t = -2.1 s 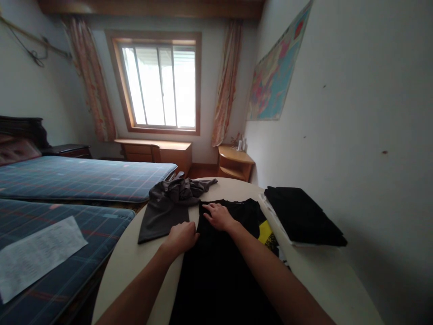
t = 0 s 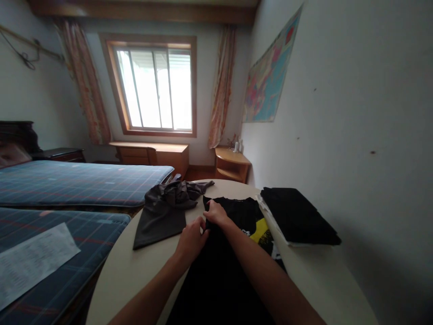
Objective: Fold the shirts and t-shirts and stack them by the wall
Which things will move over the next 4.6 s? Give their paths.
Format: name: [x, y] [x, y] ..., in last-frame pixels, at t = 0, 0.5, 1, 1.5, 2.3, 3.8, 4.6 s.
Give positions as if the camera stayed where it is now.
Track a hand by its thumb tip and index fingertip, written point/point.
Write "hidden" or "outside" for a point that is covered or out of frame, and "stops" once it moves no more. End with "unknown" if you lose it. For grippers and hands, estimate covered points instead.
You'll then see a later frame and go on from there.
black t-shirt with yellow and white print: [229, 258] [243, 265] [246, 268] [243, 269] [237, 252] [242, 256] [242, 250]
left hand: [205, 231]/[204, 230] [227, 256]/[235, 241] [243, 278]/[239, 255] unknown
right hand: [206, 214]/[208, 205] [231, 215]/[229, 204] [236, 218]/[232, 209] [235, 232]/[239, 221] [232, 219]/[233, 215] [248, 268]/[239, 255] [245, 278]/[239, 258]

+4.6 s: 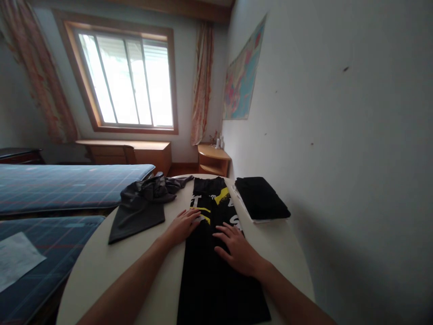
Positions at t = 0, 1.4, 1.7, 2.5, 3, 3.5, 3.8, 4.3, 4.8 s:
black t-shirt with yellow and white print: [214, 230] [214, 232] [214, 234] [216, 239] [215, 237] [216, 240] stops
left hand: [198, 222]/[202, 214] [205, 267]/[224, 244] [206, 271]/[227, 250] [224, 269]/[228, 268] [222, 271]/[225, 271] [227, 308]/[243, 274] [213, 260]/[220, 235] [213, 264]/[226, 244] [213, 265]/[221, 241]
right hand: [215, 250]/[212, 237] [239, 308]/[231, 310] [235, 314]/[227, 317] [220, 213]/[223, 213] [217, 204]/[219, 204] [214, 217]/[215, 208] [214, 224]/[218, 210] [216, 207]/[223, 199] [217, 231]/[216, 218]

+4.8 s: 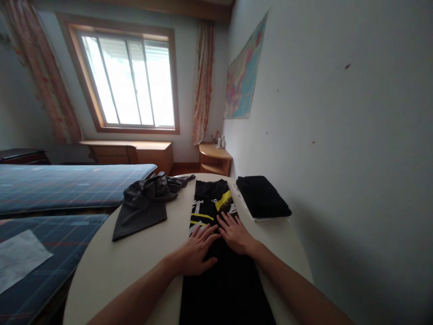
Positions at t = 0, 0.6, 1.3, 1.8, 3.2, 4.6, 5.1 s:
black t-shirt with yellow and white print: [216, 239] [217, 230] [214, 220] [215, 213] [213, 210] [213, 218] [211, 217]
left hand: [214, 263]/[222, 239] [215, 243]/[215, 225] [213, 239]/[214, 223] [214, 240]/[214, 221] [199, 242]/[205, 239] [194, 229]/[199, 221] [192, 219]/[195, 213]
right hand: [218, 229]/[217, 217] [216, 241]/[216, 224] [212, 237]/[213, 221] [213, 232]/[213, 217] [223, 238]/[217, 238] [221, 229]/[214, 226] [218, 224]/[214, 214]

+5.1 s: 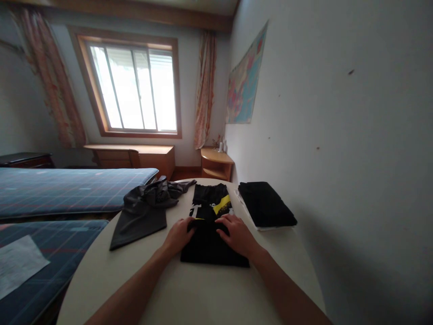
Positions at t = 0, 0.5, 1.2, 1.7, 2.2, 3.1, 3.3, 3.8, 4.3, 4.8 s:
black t-shirt with yellow and white print: [212, 225] [213, 225] [215, 264] [214, 263] [214, 260] [213, 227] [213, 231] [213, 233] [214, 240] [214, 253]
left hand: [193, 227]/[195, 221] [199, 260]/[204, 257] [198, 305]/[203, 301] [192, 286]/[194, 271] [193, 274]/[198, 267] [202, 185]/[203, 183] [200, 192]/[202, 189] [207, 204]/[207, 197] [211, 214]/[206, 204] [216, 236]/[216, 222]
right hand: [219, 233]/[215, 222] [230, 260]/[226, 258] [237, 310]/[235, 306] [241, 291]/[242, 277] [237, 274]/[233, 270] [225, 186]/[223, 185] [223, 193]/[221, 192] [218, 199]/[219, 197] [211, 213]/[217, 204] [214, 220]/[216, 210]

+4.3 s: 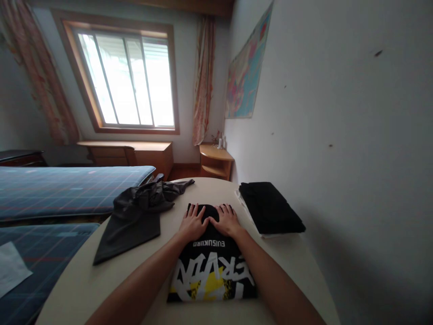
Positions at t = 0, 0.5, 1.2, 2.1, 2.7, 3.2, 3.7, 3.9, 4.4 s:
black t-shirt with yellow and white print: [212, 247] [213, 265] [210, 267] [211, 262] [211, 264] [211, 248] [212, 248] [212, 254] [214, 261]
left hand: [209, 219]/[204, 207] [215, 247]/[214, 229] [188, 236]/[193, 223] [187, 226]/[185, 212] [187, 224]/[188, 220] [190, 217]/[188, 209] [187, 224]/[189, 216] [186, 234]/[190, 220] [186, 258]/[191, 250]
right hand: [210, 217]/[216, 207] [212, 227]/[215, 214] [189, 266]/[189, 241] [230, 222]/[232, 211] [230, 217]/[231, 216] [237, 217]/[235, 211] [245, 227]/[242, 222] [248, 239]/[246, 234] [248, 258]/[245, 260]

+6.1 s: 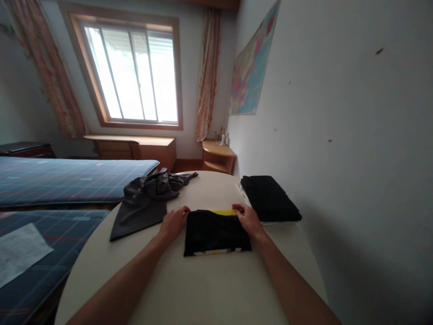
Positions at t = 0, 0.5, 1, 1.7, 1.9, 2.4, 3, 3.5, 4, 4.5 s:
black t-shirt with yellow and white print: [216, 232] [217, 231] [218, 227] [214, 227] [214, 226] [215, 226] [215, 228] [215, 229] [220, 244] [225, 250]
left hand: [188, 213]/[190, 214] [190, 212]/[189, 209] [195, 222]/[192, 222] [197, 239]/[198, 239] [197, 249]/[199, 241] [195, 242]/[198, 243] [207, 231]/[208, 212] [202, 225]/[200, 211] [203, 224]/[205, 211] [216, 264]/[228, 242]
right hand: [235, 209]/[231, 206] [235, 208]/[232, 204] [234, 211]/[232, 206] [225, 232]/[223, 233] [224, 240]/[221, 235] [220, 237]/[218, 236] [210, 227]/[213, 208] [218, 220]/[227, 207] [222, 215]/[226, 218] [223, 224]/[227, 229]

